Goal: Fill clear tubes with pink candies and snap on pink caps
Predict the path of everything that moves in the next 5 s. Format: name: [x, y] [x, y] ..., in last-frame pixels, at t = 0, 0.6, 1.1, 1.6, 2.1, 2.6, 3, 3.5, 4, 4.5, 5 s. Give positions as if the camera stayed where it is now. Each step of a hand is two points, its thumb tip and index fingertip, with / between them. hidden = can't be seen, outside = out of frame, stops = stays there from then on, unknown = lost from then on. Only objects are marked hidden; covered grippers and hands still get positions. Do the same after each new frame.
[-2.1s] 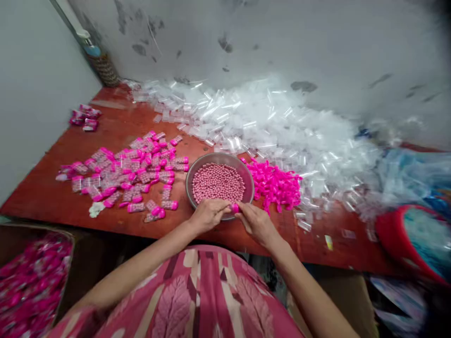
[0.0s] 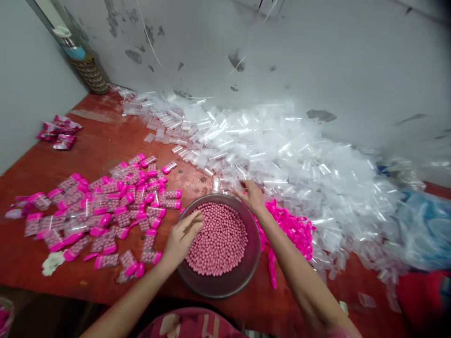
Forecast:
clear plastic tube: hidden [223, 258] [204, 251] [216, 270] [218, 288] [223, 289] [206, 279] [218, 281] [227, 290] [252, 292] [247, 306]
pink cap: hidden hidden hidden hidden hidden hidden hidden hidden hidden [280, 262] [253, 297]
left hand: [200, 224]/[200, 211] [194, 231]/[197, 217] [186, 254]/[189, 235] [216, 279]/[220, 263] [223, 299]/[225, 278] [229, 303]/[231, 279] [211, 289]/[212, 272] [219, 286]/[222, 268] [227, 294]/[230, 278] [253, 301]/[254, 287] [250, 317]/[254, 303]
right hand: [234, 191]/[238, 182] [222, 264]/[220, 255] [202, 264]/[201, 249] [221, 285]/[221, 263] [295, 291]/[293, 287] [232, 265]/[230, 264] [222, 262]/[222, 265] [231, 288]/[223, 277] [274, 255]/[269, 252] [278, 269]/[280, 267] [264, 316]/[260, 297]

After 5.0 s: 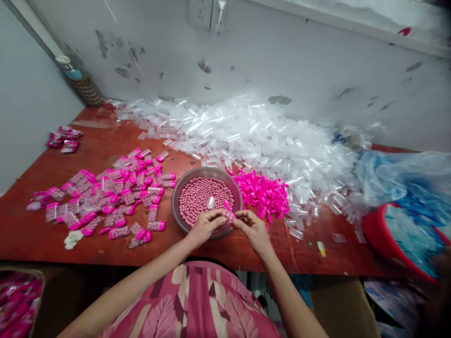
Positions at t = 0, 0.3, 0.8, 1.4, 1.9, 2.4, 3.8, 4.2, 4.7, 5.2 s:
clear plastic tube: [224, 216] [217, 216] [214, 215] [215, 219] [208, 213] [209, 209] hidden hidden hidden hidden
clear plastic tube: [211, 202] [211, 202] [211, 202] [211, 202] [211, 202] hidden [210, 205] [210, 198] [195, 208] [206, 203]
pink cap: [230, 214] [222, 215] [220, 212] [220, 219] [214, 208] [209, 197] hidden hidden hidden hidden
left hand: [225, 219]/[229, 215] [218, 220]/[223, 217] [217, 218]/[222, 214] [219, 222]/[217, 230] [209, 213]/[213, 208] [207, 204]/[211, 203] [204, 206]/[207, 208] [188, 211]/[191, 209] [186, 212]/[187, 202] [202, 212]/[204, 202]
right hand: [236, 221]/[235, 215] [229, 220]/[226, 208] [225, 218]/[223, 209] [226, 226]/[221, 217] [215, 223]/[215, 201] [205, 216]/[210, 192] [208, 212]/[207, 200] [207, 200]/[205, 201] [194, 214]/[191, 202] [208, 204]/[206, 200]

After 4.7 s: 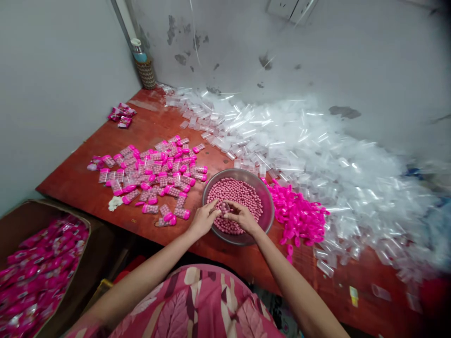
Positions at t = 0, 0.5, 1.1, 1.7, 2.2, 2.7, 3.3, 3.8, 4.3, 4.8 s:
clear plastic tube: [223, 207] [238, 207] [217, 204] [238, 211] [233, 216] [261, 235] [251, 231] [244, 228] [244, 218] [238, 194]
pink cap: hidden hidden hidden hidden hidden [290, 241] [258, 231] [251, 229] [250, 220] [241, 192]
left hand: [220, 211]/[221, 200] [236, 216]/[238, 205] [211, 212]/[211, 200] [237, 216]/[241, 208] [232, 215]/[232, 209] [263, 239]/[264, 234] [254, 233]/[259, 231] [248, 231]/[255, 232] [247, 221]/[253, 217] [233, 192]/[237, 187]
right hand: [225, 214]/[223, 201] [244, 210]/[241, 205] [222, 205]/[220, 203] [245, 216]/[238, 209] [255, 225]/[257, 214] [293, 247]/[293, 245] [262, 238]/[258, 230] [254, 234]/[249, 230] [257, 218]/[250, 210] [250, 187]/[242, 184]

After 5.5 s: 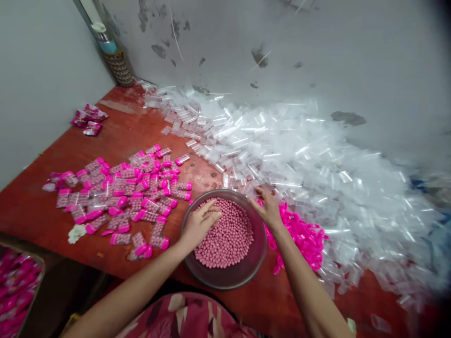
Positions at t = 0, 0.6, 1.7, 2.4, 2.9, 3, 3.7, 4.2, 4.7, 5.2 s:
clear plastic tube: hidden [227, 248] [202, 240] [218, 259] [209, 255] [212, 254] [246, 277] [248, 298] [226, 304] [223, 301]
pink cap: hidden hidden hidden hidden hidden hidden [305, 274] [254, 292] [237, 306] [233, 303]
left hand: [219, 214]/[218, 201] [212, 252]/[208, 260] [187, 235]/[193, 226] [217, 259]/[223, 249] [215, 261]/[217, 246] [215, 262]/[217, 247] [248, 282]/[250, 269] [252, 305]/[257, 292] [231, 312]/[241, 303] [226, 304]/[236, 292]
right hand: [250, 200]/[253, 188] [240, 258]/[234, 241] [201, 246]/[198, 235] [224, 271]/[222, 252] [227, 274]/[230, 261] [238, 276]/[241, 260] [305, 279]/[305, 273] [258, 306]/[254, 287] [245, 319]/[239, 298] [239, 320]/[236, 298]

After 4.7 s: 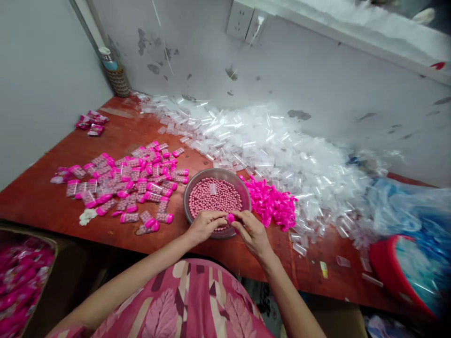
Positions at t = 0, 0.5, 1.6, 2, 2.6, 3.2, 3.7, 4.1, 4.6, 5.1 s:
clear plastic tube: [223, 220] [221, 219] [198, 198] hidden hidden hidden hidden hidden hidden hidden
clear plastic tube: [213, 189] [213, 189] [213, 189] [213, 188] [204, 201] [218, 203] [217, 206] [220, 205] stops
pink cap: [230, 218] [228, 218] [204, 195] hidden hidden hidden hidden hidden hidden hidden
left hand: [227, 221]/[233, 219] [223, 218]/[229, 215] [196, 195]/[200, 190] [178, 192]/[179, 186] [189, 201]/[191, 193] [216, 204]/[220, 199] [215, 206]/[219, 203] [218, 205]/[223, 203] [217, 200]/[221, 197] [220, 201]/[222, 198]
right hand: [236, 223]/[231, 213] [232, 226]/[230, 215] [214, 195]/[210, 193] [212, 191]/[217, 188] [204, 205]/[202, 197] [222, 208]/[222, 194] [221, 210]/[218, 202] [222, 209]/[221, 200] [227, 206]/[227, 205] [227, 205]/[227, 203]

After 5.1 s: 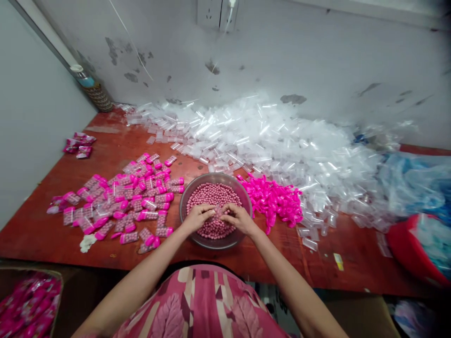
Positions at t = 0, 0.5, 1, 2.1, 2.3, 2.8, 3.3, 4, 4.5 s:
clear plastic tube: [218, 211] [218, 214] [225, 218] [234, 232] [228, 235] [225, 244] [222, 228] [213, 223] hidden
pink cap: hidden hidden [276, 225] [256, 230] [236, 232] [233, 241] [229, 225] [220, 220] hidden
left hand: [216, 212]/[219, 208] [215, 214]/[217, 210] [223, 220]/[225, 216] [233, 234]/[238, 229] [232, 237]/[238, 230] [229, 246]/[236, 243] [226, 228]/[231, 222] [218, 222]/[224, 218] [166, 191]/[162, 180]
right hand: [223, 217]/[223, 214] [258, 223]/[256, 218] [279, 222]/[278, 220] [259, 235]/[256, 226] [240, 237]/[235, 227] [236, 251]/[230, 237] [236, 234]/[231, 222] [224, 216]/[217, 211] [239, 175]/[236, 174]

